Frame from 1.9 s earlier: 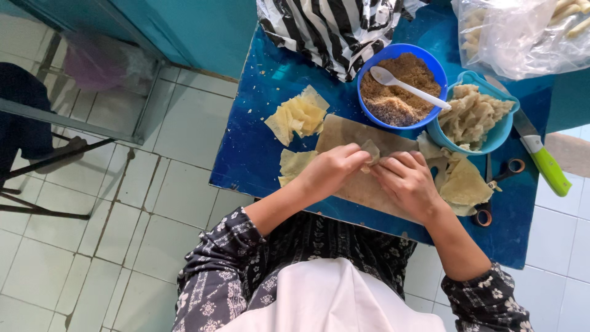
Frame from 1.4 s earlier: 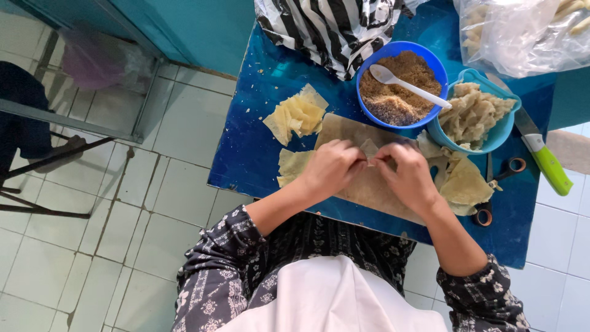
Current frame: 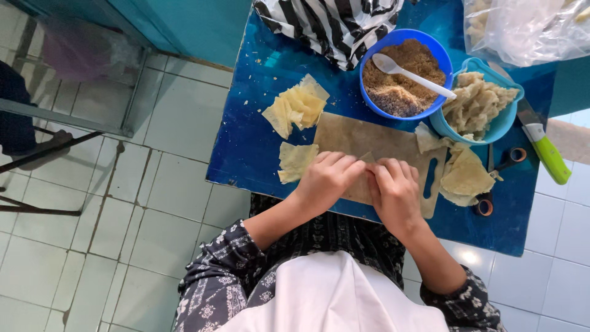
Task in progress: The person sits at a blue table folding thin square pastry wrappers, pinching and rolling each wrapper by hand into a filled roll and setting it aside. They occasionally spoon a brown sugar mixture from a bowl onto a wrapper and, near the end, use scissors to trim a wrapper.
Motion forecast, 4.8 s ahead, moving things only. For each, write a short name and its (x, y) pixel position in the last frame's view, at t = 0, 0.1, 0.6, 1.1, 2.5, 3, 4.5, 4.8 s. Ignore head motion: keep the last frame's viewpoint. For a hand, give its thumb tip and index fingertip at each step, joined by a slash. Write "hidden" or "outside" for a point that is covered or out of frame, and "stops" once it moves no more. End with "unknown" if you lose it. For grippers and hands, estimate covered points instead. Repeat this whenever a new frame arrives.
thin filled pastry wrapper: (368, 162) (367, 161) (369, 156) (363, 148) hidden hidden hidden hidden
thin filled pastry wrapper: hidden hidden hidden hidden (332, 92) (328, 113) (341, 141) (362, 167)
left hand: (354, 176)/(362, 164) (353, 178)/(359, 164) (358, 173)/(365, 145) (317, 154)/(313, 117) (277, 113)/(277, 104) (313, 117)/(313, 94) (335, 148)/(344, 138) (344, 164)/(342, 149)
right hand: (371, 177)/(369, 166) (371, 176)/(369, 162) (373, 175)/(375, 153) (366, 156)/(368, 148) (339, 88)/(336, 81) (342, 106)/(330, 92) (349, 167)/(350, 156) (375, 163)/(378, 155)

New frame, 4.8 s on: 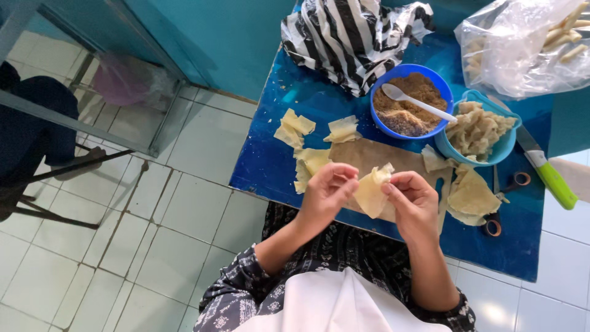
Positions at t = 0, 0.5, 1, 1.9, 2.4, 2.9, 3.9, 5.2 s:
thin filled pastry wrapper: (373, 190) (382, 184) (385, 181) (386, 188) (394, 209) (381, 188) stops
left hand: (357, 185)/(356, 172) (343, 177)/(349, 174) (355, 184)/(357, 169) (370, 187)/(376, 182) (389, 200)/(393, 198) (366, 196)/(372, 159) (357, 192)/(351, 184) (361, 188)/(362, 176)
right hand: (386, 187)/(389, 179) (400, 190)/(402, 184) (396, 193)/(409, 179) (457, 189)/(470, 176) (466, 177)/(471, 170) (403, 202)/(383, 180) (402, 194)/(380, 165) (452, 122)/(455, 120)

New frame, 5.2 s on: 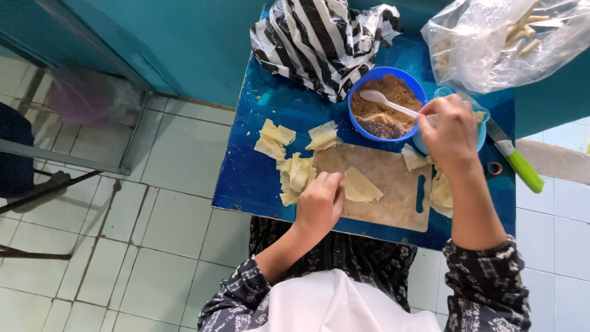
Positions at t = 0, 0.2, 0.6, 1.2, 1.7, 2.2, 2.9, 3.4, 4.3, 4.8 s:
white plastic spoon: (395, 106) (413, 102) (397, 100) (401, 179) (378, 202) (407, 141) (391, 109) stops
left hand: (341, 188)/(341, 176) (343, 190)/(344, 179) (343, 191)/(343, 180) (339, 190)/(339, 179) (340, 192)/(341, 177) (346, 191)/(350, 171) (353, 199)/(349, 191) (353, 200)/(349, 188) (353, 206)/(353, 196) (347, 198)/(347, 195)
right hand: (421, 115)/(424, 113) (438, 102)/(439, 100) (425, 98)/(424, 96) (434, 185)/(433, 178) (407, 222)/(405, 216) (439, 165)/(441, 166) (377, 200)/(384, 198) (382, 197)/(383, 185) (368, 199)/(368, 195) (364, 203)/(361, 194)

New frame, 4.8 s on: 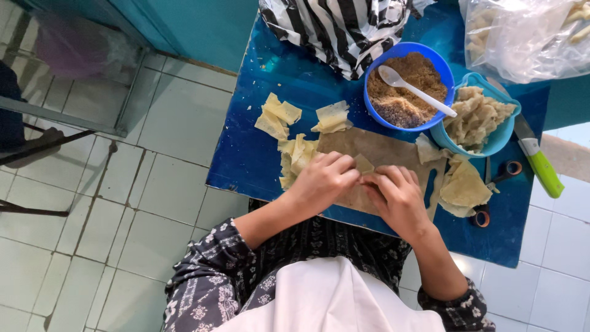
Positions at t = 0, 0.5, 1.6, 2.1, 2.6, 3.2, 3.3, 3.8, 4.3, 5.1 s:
thin pale pastry wrapper: hidden hidden hidden hidden hidden (328, 128) (343, 140) (374, 174) stops
small stack of pastry wrappers: (332, 117) (332, 117) (332, 117) (332, 117) (332, 117) (332, 117) (332, 117) (332, 117) (364, 152) (343, 189)
left hand: (352, 182)/(352, 179) (352, 169)/(350, 161) (342, 191)/(353, 169) (308, 155)/(312, 129) (281, 145)/(280, 125) (320, 140)/(316, 121) (339, 144)/(337, 130) (360, 166)/(363, 149) (342, 153)/(341, 149) (332, 207)/(331, 193)
right hand: (369, 189)/(367, 180) (365, 182)/(363, 172) (370, 195)/(365, 169) (365, 165)/(365, 154) (556, 54)/(556, 39) (353, 121)/(345, 119) (365, 129)/(355, 130) (382, 180)/(389, 170) (377, 165)/(380, 147) (356, 203)/(358, 198)

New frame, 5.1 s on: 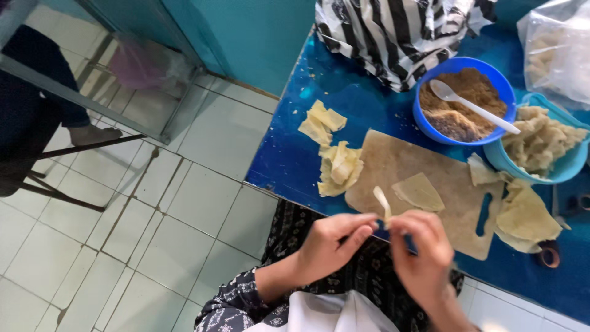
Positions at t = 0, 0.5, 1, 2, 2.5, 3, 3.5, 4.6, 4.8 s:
thin pale pastry wrapper: (419, 193) (419, 193) (419, 193) (419, 193) (419, 193) (422, 181) (452, 177) (403, 193) (403, 193)
small stack of pastry wrappers: (383, 205) (374, 129) stops
pale yellow pastry wrapper piece: hidden hidden (366, 145) (364, 183) (374, 208) (419, 204) (411, 187) (408, 218) (406, 231)
left hand: (367, 228)/(367, 213) (333, 188)/(328, 181) (340, 181)/(330, 157) (355, 178)/(369, 170) (366, 206)/(370, 195) (419, 197)/(415, 195) (408, 186)/(407, 179) (395, 218)/(399, 212) (401, 230)/(408, 225)
right hand: (394, 225)/(397, 219) (375, 167)/(363, 145) (373, 152)/(375, 148) (378, 218)/(373, 201) (402, 208)/(397, 198) (424, 172)/(423, 166) (454, 169)/(461, 168) (424, 226)/(437, 200) (418, 230)/(424, 201)

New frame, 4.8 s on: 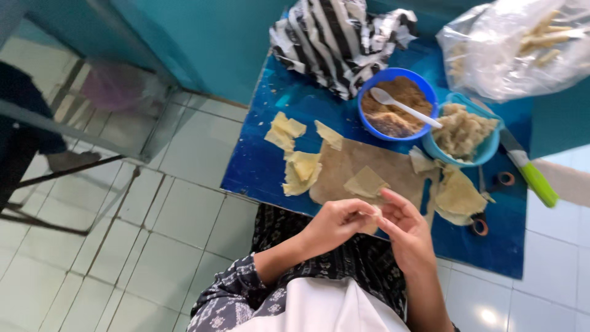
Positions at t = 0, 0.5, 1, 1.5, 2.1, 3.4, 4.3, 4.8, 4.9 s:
small stack of pastry wrappers: (329, 135) (329, 135) (331, 149) (343, 161) (323, 175) (331, 164) (376, 193) (375, 215) (369, 218)
pale yellow pastry wrapper piece: (371, 219) (280, 157) (287, 163) (287, 163) (287, 163) hidden hidden hidden hidden
left hand: (366, 219)/(372, 214) (287, 173)/(286, 164) (337, 167)/(337, 159) (344, 177)/(349, 166) (327, 185)/(331, 176) (327, 161)/(333, 151) (351, 188)/(355, 190) (361, 216)/(374, 200) (357, 222)/(368, 212)
right hand: (381, 218)/(385, 192) (343, 155)/(343, 147) (352, 157)/(350, 155) (356, 182)/(350, 170) (349, 180)/(346, 177) (352, 157)/(345, 148) (382, 198)/(389, 184) (377, 217)/(382, 194) (416, 215)/(406, 195)

